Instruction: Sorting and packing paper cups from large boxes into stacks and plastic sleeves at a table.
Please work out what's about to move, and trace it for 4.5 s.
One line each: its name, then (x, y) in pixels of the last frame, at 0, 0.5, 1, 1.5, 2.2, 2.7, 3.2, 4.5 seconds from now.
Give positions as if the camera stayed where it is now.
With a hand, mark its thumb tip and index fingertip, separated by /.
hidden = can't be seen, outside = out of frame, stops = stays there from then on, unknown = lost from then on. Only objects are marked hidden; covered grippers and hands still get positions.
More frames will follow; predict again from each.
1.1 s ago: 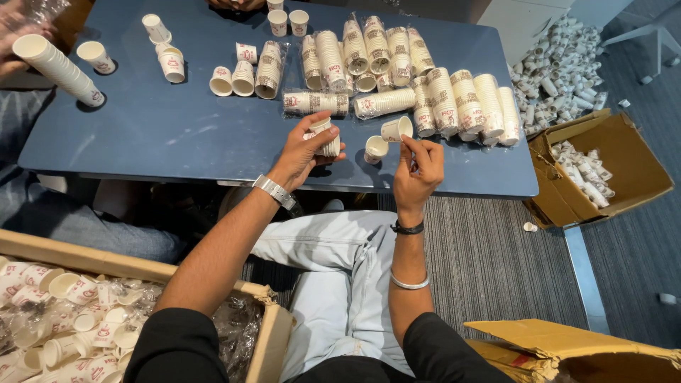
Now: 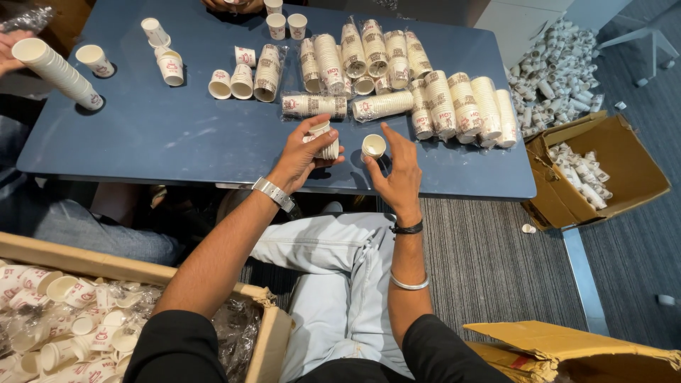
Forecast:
white paper cup with red print: hidden hidden (346, 149) (373, 138) (364, 147) (364, 147) hidden hidden
white paper cup with red print: hidden hidden hidden hidden hidden (344, 148) (374, 139) (365, 144)
left hand: (334, 133)/(330, 117) (339, 136)/(336, 119) (342, 136)/(339, 117) (334, 129)/(329, 112) (337, 133)/(333, 114) (343, 137)/(340, 116) (334, 130)/(330, 112) (343, 132)/(345, 117)
right hand: (366, 156)/(384, 126) (352, 161)/(362, 146) (358, 156)/(361, 154) (385, 148)/(385, 140) (360, 153)/(364, 144) (355, 157)/(357, 154) (384, 147)/(385, 140) (340, 162)/(342, 155)

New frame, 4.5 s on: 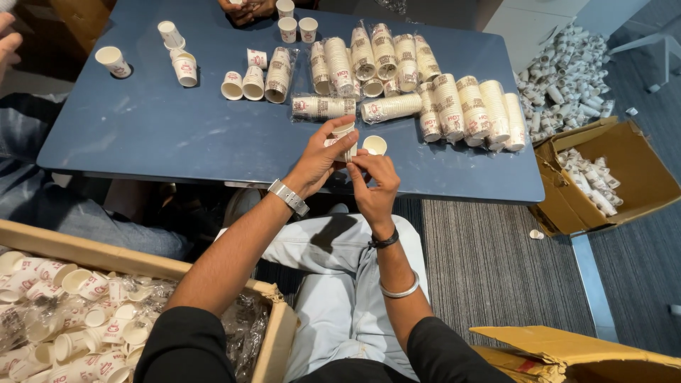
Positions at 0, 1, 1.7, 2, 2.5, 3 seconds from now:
short stack of paper cups: (344, 139) (331, 133) (345, 141) (336, 139) stops
white paper cup with red print: (350, 151) (374, 146) (374, 146) hidden hidden hidden
white paper cup with red print: hidden hidden (349, 151) (353, 148) (371, 144) (371, 144)
left hand: (352, 134)/(354, 119) (341, 124)/(337, 109) (345, 127)/(352, 118) (338, 124)/(346, 117) (328, 117)/(336, 111) (329, 117)/(339, 111)
right hand: (348, 164)/(351, 157) (367, 156)/(377, 130) (348, 165)/(353, 154) (363, 160)/(367, 155) (377, 152)/(379, 136) (356, 159)/(365, 137)

